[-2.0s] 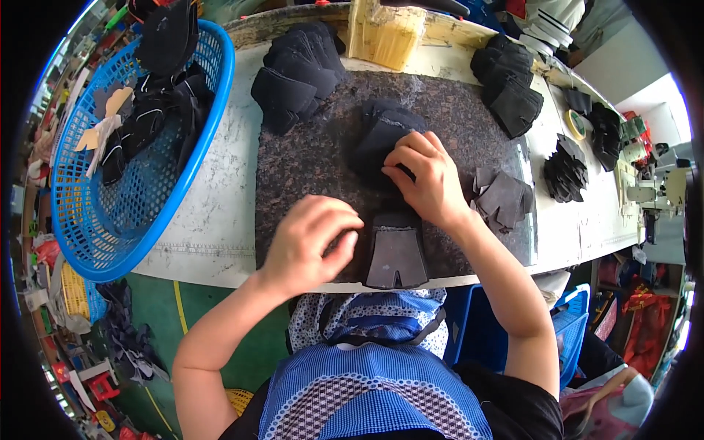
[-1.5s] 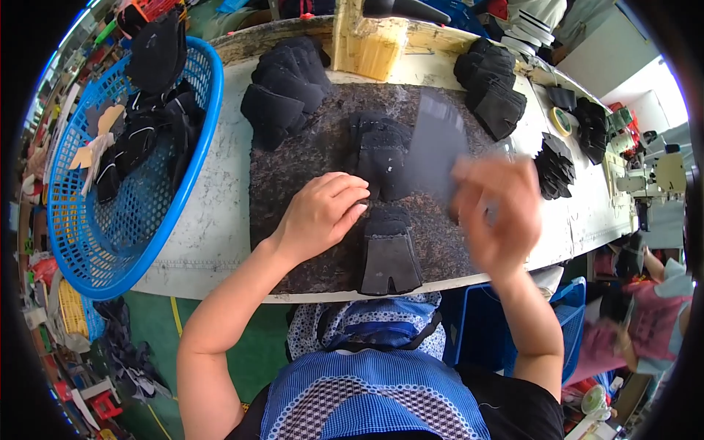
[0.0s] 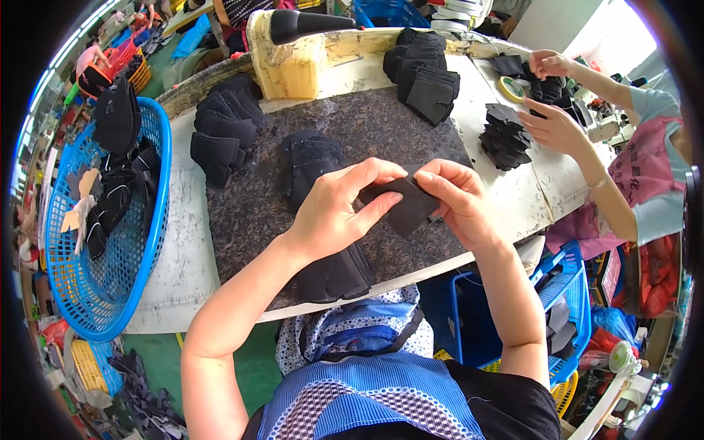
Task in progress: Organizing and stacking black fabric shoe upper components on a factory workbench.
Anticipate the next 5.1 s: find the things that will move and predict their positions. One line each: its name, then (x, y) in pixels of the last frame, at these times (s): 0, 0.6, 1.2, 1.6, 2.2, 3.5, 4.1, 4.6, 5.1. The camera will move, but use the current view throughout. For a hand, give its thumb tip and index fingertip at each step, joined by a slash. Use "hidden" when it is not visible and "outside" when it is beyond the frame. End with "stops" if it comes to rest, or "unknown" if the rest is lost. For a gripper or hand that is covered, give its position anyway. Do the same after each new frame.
gray notched reinforcement patch: (405, 203) (327, 273) (334, 268) (354, 278) (317, 258) hidden hidden hidden hidden
black notched fabric piece: (313, 176) (313, 176) (313, 176) (313, 176) (315, 182) (342, 271) (342, 271) (342, 271) hidden
gray notched reinforcement patch: hidden hidden hidden hidden hidden (415, 192) (409, 197) (382, 277) (341, 270)
left hand: (398, 201)/(398, 176) (295, 279)/(283, 271) (319, 267)/(308, 280) (365, 324)/(347, 257) (290, 202)/(293, 189) (394, 209)/(405, 161) (398, 181)/(403, 197) (377, 293)/(373, 274) (331, 275)/(321, 286)
right hand: (422, 172)/(412, 183) (393, 258)/(391, 222) (350, 273)/(365, 280) (355, 252)/(370, 244) (332, 202)/(333, 193) (430, 189)/(433, 170) (429, 184)/(430, 178) (393, 270)/(398, 257) (367, 276)/(382, 286)

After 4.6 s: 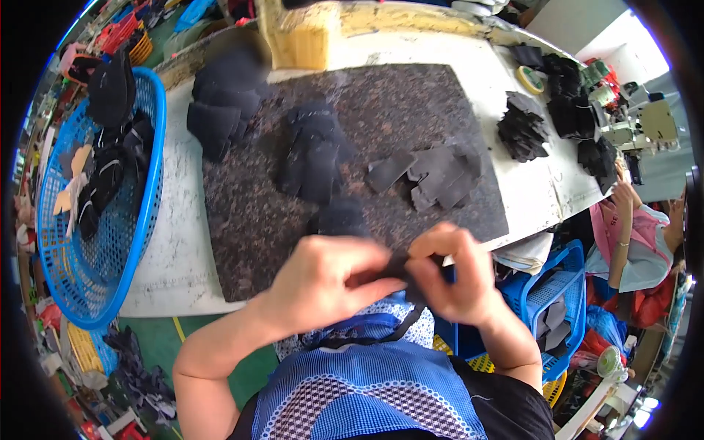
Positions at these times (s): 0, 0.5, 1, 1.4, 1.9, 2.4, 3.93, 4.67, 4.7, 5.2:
gray notched reinforcement patch: (398, 272) (351, 257) (360, 249) (349, 258) (349, 258) hidden hidden hidden hidden hidden
black notched fabric piece: (312, 167) (312, 167) (312, 167) (309, 166) (332, 123) (336, 265) (336, 265) hidden hidden hidden
left hand: (389, 286)/(386, 265) (340, 262)/(327, 272) (349, 270)/(359, 254) (262, 222)/(258, 208) (295, 162)/(316, 141) (348, 287)/(360, 268) (316, 215)/(323, 223) (338, 287)/(327, 297) (337, 263)/(325, 275) (347, 267)/(335, 258)
right hand: (409, 263)/(418, 251) (378, 265)/(393, 276) (379, 260)/(403, 253) (326, 182)/(325, 169) (369, 126)/(368, 124) (403, 235)/(407, 212) (395, 270)/(405, 263) (371, 287)/(385, 292) (370, 262)/(386, 271) (364, 255)/(390, 246)

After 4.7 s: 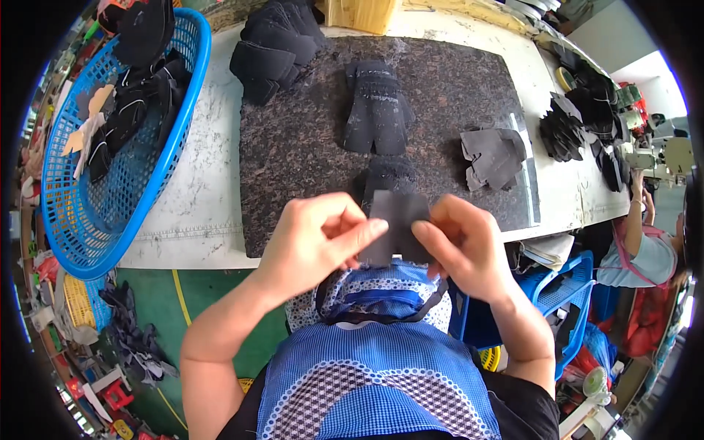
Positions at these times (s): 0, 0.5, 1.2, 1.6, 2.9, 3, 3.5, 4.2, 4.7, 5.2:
black notched fabric piece: (375, 123) (375, 123) (372, 116) (479, 48) (406, 221) (406, 221) hidden hidden hidden hidden
gray notched reinforcement patch: hidden hidden hidden hidden (480, 125) (438, 130) (390, 233) (381, 193) (392, 222) hidden
black notched fabric piece: hidden hidden hidden hidden hidden hidden (372, 111) (372, 111) (372, 116) (391, 218)
left hand: (381, 226)/(364, 239) (390, 233)/(380, 221) (350, 171)/(347, 160) (372, 130)/(372, 121) (453, 133)/(449, 123) (397, 123)/(387, 111) (373, 228)/(356, 235) (404, 269)/(417, 218) (360, 166)/(330, 109) (401, 184)/(411, 158)
right hand: (415, 230)/(428, 241) (403, 223)/(431, 218) (386, 126)/(388, 119) (493, 65)/(491, 73) (477, 125)/(491, 111) (494, 124)/(518, 100) (410, 234)/(425, 242) (404, 220)/(427, 220) (389, 111)/(394, 108) (451, 213)/(459, 181)

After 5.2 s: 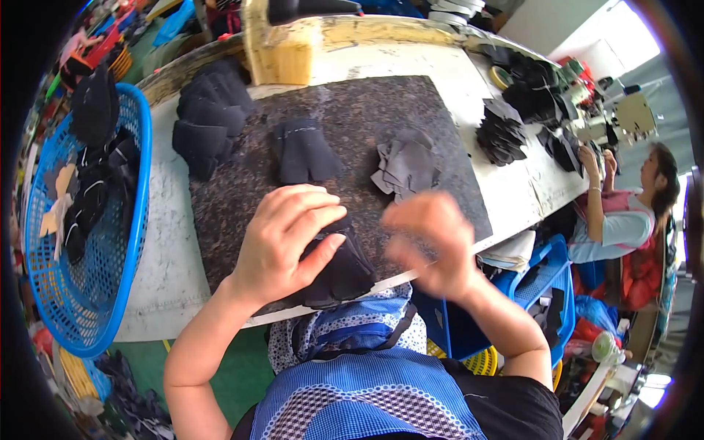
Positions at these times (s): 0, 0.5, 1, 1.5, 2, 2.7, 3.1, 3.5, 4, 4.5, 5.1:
gray notched reinforcement patch: (409, 159) (405, 158) (475, 179) (346, 334) (326, 270) (323, 270) hidden hidden hidden hidden hidden
black notched fabric piece: (307, 154) (307, 154) (307, 154) (307, 154) (307, 154) (304, 156) (335, 199) (334, 265) (334, 265) (334, 265) hidden
gray notched reinforcement patch: hidden hidden hidden (406, 164) (406, 164) (406, 164) (406, 164) (406, 164) (405, 168) (467, 228) (327, 272)
left hand: (337, 237)/(339, 213) (387, 189)/(402, 127) (388, 199)/(389, 158) (334, 343)/(323, 348) (322, 274)/(307, 281) (326, 313)/(299, 242) (304, 183)/(300, 166) (385, 196)/(392, 142) (390, 200)/(391, 146) (379, 220)/(389, 150) (317, 282)/(307, 296)
right hand: (390, 251)/(390, 222) (412, 154)/(413, 140) (491, 153)/(490, 151) (372, 342)/(376, 339) (353, 275)/(368, 282) (320, 170)/(323, 158) (366, 231)/(360, 220) (422, 168)/(428, 148) (419, 160)/(426, 150) (500, 226)/(502, 222) (355, 268)/(369, 275)

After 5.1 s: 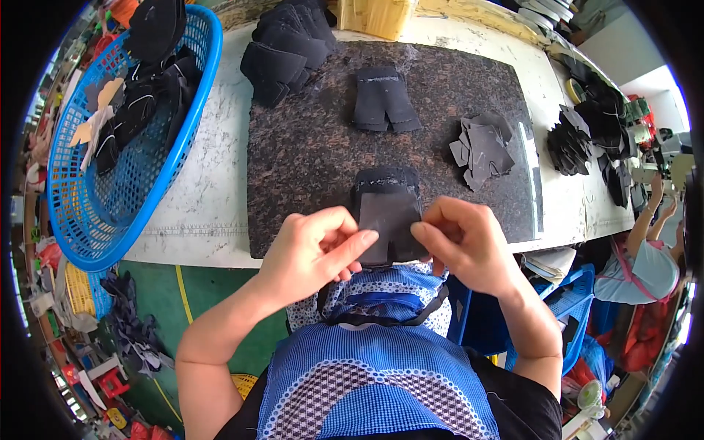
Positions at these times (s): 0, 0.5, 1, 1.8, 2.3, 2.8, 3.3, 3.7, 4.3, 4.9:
black notched fabric piece: (383, 103) (383, 103) (382, 109) (388, 224) (388, 224) hidden hidden hidden hidden hidden
gray notched reinforcement patch: (486, 148) (486, 148) (486, 148) (486, 148) (486, 147) (524, 206) (387, 223) stops
black notched fabric piece: hidden hidden hidden (387, 100) (387, 100) (387, 100) (387, 100) (387, 100) (384, 105) (462, 32)
left hand: (372, 236)/(355, 249) (368, 233)/(356, 227) (338, 186)/(357, 174) (443, 158)/(446, 145) (453, 159)/(468, 131) (476, 206)/(482, 161) (376, 224)/(357, 237) (374, 224)/(348, 227) (332, 162)/(341, 148) (351, 127)/(362, 116)
right hand: (416, 231)/(426, 243) (407, 232)/(429, 225) (397, 117)/(401, 109) (504, 153)/(505, 133) (496, 145)/(492, 131) (545, 198)/(547, 187) (410, 220)/(423, 231) (403, 227)/(426, 227) (400, 120)/(404, 109) (478, 33)/(471, 38)

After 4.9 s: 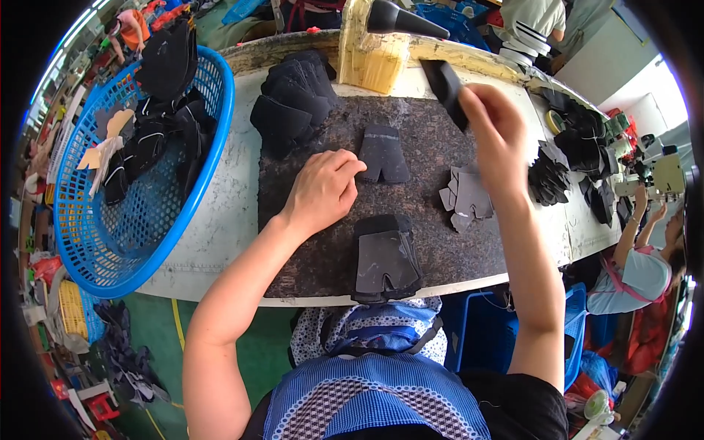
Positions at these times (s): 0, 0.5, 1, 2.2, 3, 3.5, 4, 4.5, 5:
black notched fabric piece: (448, 92) (389, 263) (389, 263) hidden hidden hidden hidden hidden hidden
gray notched reinforcement patch: (473, 192) (473, 192) (532, 203) (393, 250) (398, 260) hidden hidden hidden hidden
black notched fabric piece: (383, 157) (383, 157) (383, 157) (383, 157) (441, 109) (389, 264) stops
left hand: (350, 179)/(360, 168) (431, 196)/(445, 174) (442, 200)/(458, 170) (371, 279)/(388, 263) (374, 187)/(375, 174) (405, 309)/(414, 257) (401, 285)/(411, 254) (405, 227)/(406, 212) (437, 234)/(457, 211)
right hand: (461, 93)/(455, 96) (491, 189)/(492, 175) (551, 194)/(556, 190) (402, 273)/(425, 254) (468, 129)/(467, 136) (417, 273)/(415, 263) (479, 232)/(479, 234) (534, 192)/(521, 207) (482, 182)/(482, 172)

